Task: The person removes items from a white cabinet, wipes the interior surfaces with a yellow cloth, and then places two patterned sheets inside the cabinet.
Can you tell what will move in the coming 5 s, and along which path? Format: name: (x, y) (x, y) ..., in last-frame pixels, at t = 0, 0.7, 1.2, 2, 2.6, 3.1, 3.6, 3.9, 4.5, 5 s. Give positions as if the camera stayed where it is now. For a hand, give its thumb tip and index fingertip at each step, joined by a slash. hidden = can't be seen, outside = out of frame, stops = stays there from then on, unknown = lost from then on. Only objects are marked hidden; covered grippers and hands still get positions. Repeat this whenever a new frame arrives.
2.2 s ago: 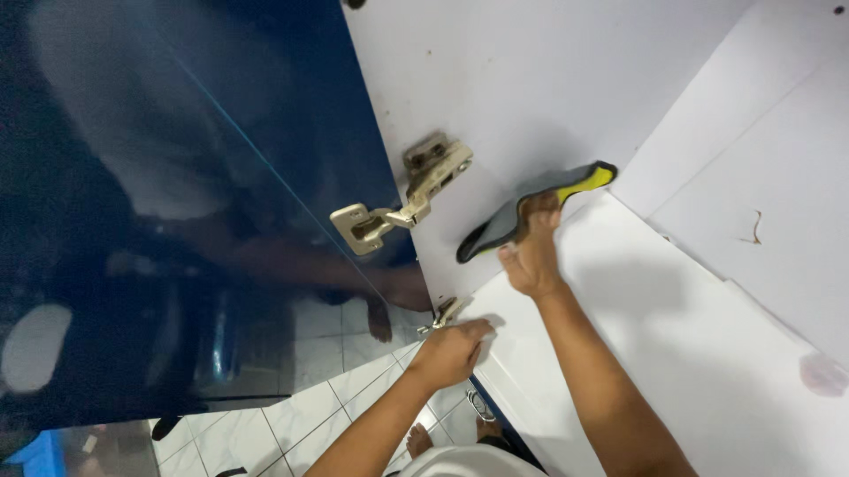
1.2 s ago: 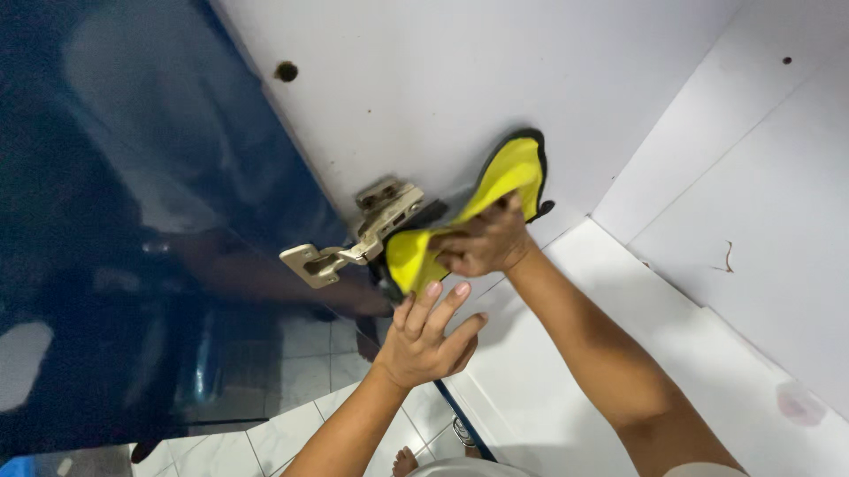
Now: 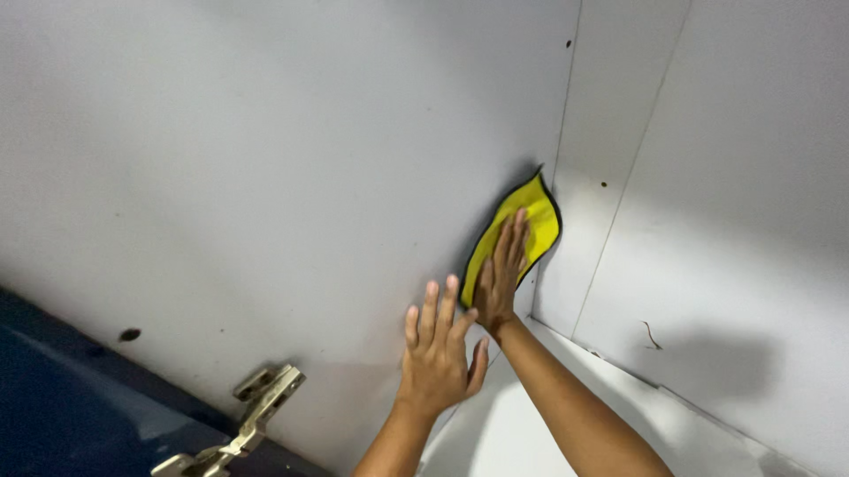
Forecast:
yellow and grey cloth: (515, 236) (566, 225) (618, 284) (655, 315) (703, 304) (750, 397) outside outside outside outside
left hand: (481, 337)/(468, 306) (501, 259)/(491, 233) (553, 323)/(546, 286) (630, 317)/(642, 266) (682, 324)/(682, 285) (768, 367)/(764, 310) (780, 428)/(821, 379) (765, 435)/(843, 410) (755, 446)/outside (767, 471)/outside
right hand: (478, 266)/(499, 233) (553, 247)/(566, 205) (627, 293)/(635, 255) (642, 323)/(655, 276) (698, 318)/(696, 279) (740, 377)/(743, 343) outside outside outside outside

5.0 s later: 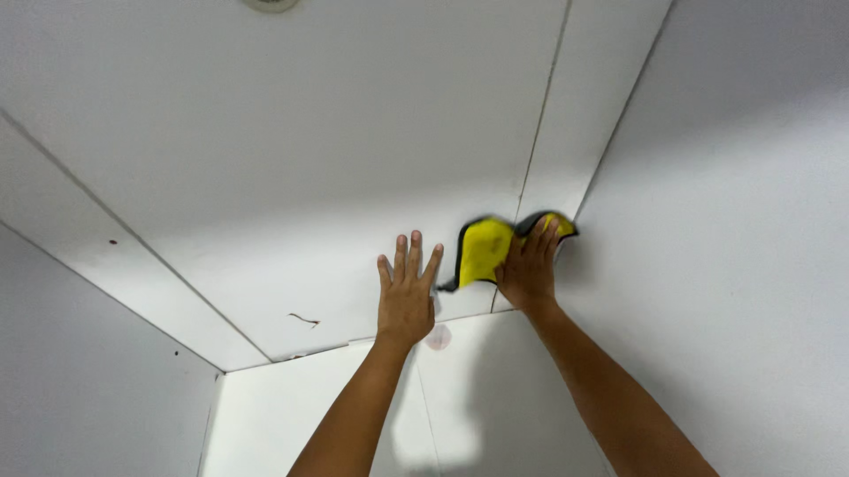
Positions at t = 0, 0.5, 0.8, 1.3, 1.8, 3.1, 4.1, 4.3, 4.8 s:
yellow and grey cloth: (504, 248) (532, 248) (544, 269) (557, 282) (566, 284) (637, 215) outside outside (649, 286)
left hand: (422, 296)/(436, 242) (463, 302)/(454, 251) (491, 322)/(488, 272) (584, 301)/(569, 268) (602, 304)/(591, 270) (683, 240)/(675, 205) outside outside (711, 323)/(711, 313)
right hand: (503, 255)/(524, 221) (513, 254)/(541, 214) (557, 292)/(553, 244) (590, 332)/(585, 274) (650, 345)/(669, 297) (689, 333)/(732, 280) outside (839, 298)/outside (704, 371)/(747, 316)

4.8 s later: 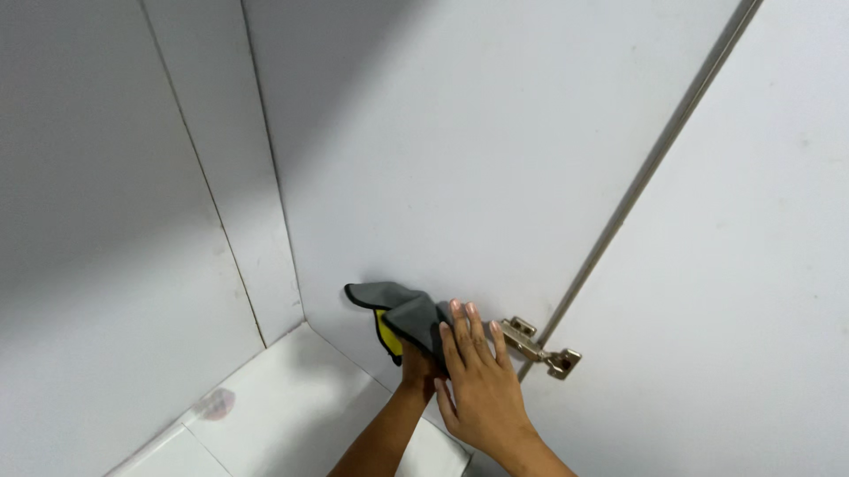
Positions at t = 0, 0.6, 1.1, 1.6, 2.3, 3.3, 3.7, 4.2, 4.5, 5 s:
yellow and grey cloth: (405, 321) (426, 277) (520, 268) (545, 260) (556, 251) (571, 46) (570, 20) outside outside (707, 35)
left hand: (451, 333)/(451, 325) (475, 297)/(466, 273) (576, 292)/(563, 268) (601, 285)/(583, 256) (623, 268)/(600, 242) (667, 42)/(611, 2) (692, 23)/outside outside outside (800, 62)/outside
right hand: (444, 377)/(450, 322) (593, 351)/(626, 306) (647, 337)/(707, 293) (664, 323)/(739, 273) (679, 307)/(752, 255) (703, 90)/outside (705, 74)/outside (671, 12)/outside outside (765, 23)/outside

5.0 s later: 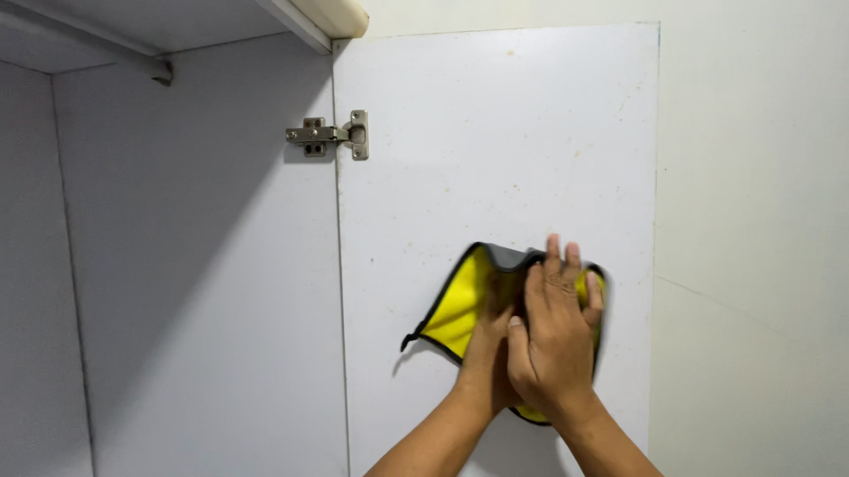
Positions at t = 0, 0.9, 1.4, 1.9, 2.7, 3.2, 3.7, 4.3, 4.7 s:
yellow and grey cloth: (504, 318) (529, 293) (535, 325) outside outside outside outside outside outside
left hand: (550, 344)/(543, 274) (485, 297)/(497, 274) (443, 310)/(425, 247) (458, 428)/(443, 367) outside outside outside unknown
right hand: (522, 321)/(534, 264) (504, 300)/(527, 249) (501, 342)/(513, 293) outside/(569, 439) outside outside outside outside outside

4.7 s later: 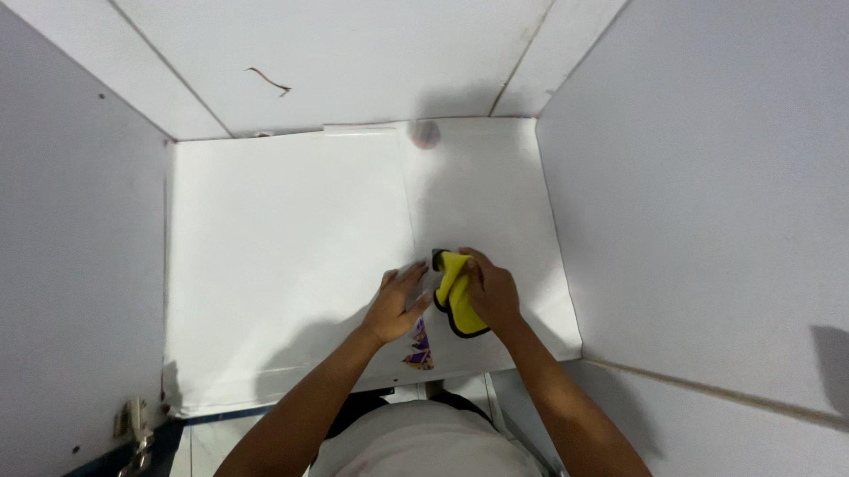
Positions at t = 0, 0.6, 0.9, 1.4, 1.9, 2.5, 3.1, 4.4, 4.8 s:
yellow and grey cloth: (459, 291) (411, 264) (455, 246) (450, 257) stops
purple patterned sheet with white back: (292, 265) (292, 265) (292, 265) (271, 281) (251, 274) (251, 227) (294, 260) (279, 264) (284, 259)
left hand: (429, 295)/(426, 263) (351, 323)/(315, 298) (334, 335)/(306, 310) (380, 374)/(373, 359) (292, 315)/(289, 303) (70, 368)/(90, 340) (175, 393)/(151, 394) (289, 369)/(238, 343) (340, 344)/(313, 306)
right hand: (468, 259)/(460, 249) (409, 289)/(392, 269) (427, 262)/(428, 234) (388, 340)/(382, 316) (410, 288)/(407, 275) (359, 287)/(341, 289) (375, 299)/(382, 286) (391, 300)/(398, 265) (511, 312)/(550, 297)

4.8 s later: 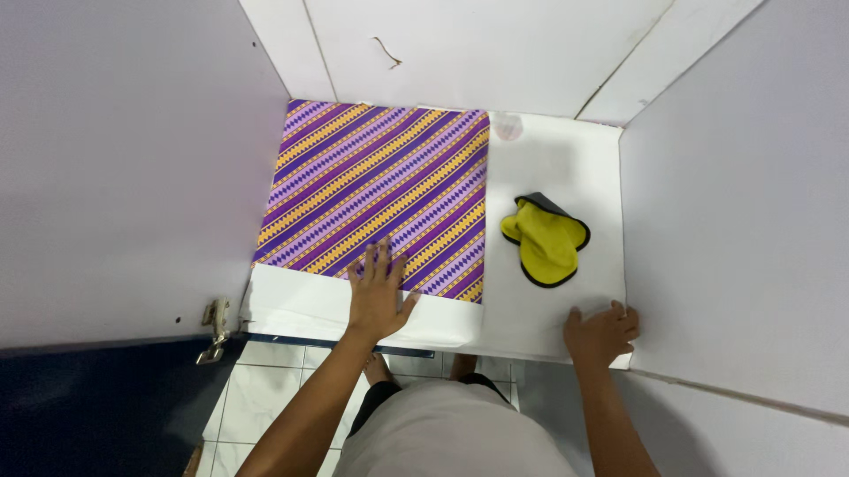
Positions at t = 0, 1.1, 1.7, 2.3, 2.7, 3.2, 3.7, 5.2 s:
purple patterned sheet with white back: (374, 212) (377, 213) (385, 215) (393, 229) (393, 225) (394, 228) (385, 215) (392, 222)
left hand: (415, 294)/(398, 255) (422, 281)/(419, 252) (390, 332)/(393, 277) (376, 349)/(365, 338) (349, 348)/(342, 313) (324, 331)/(333, 322) (316, 309)/(322, 301) (437, 301)/(411, 258)
right hand: (575, 310)/(618, 304) (564, 337)/(620, 337) (476, 348)/(475, 315) (493, 382)/(489, 356) (480, 345)/(500, 311) (490, 348)/(482, 337) (491, 324)/(487, 311) (571, 342)/(623, 348)

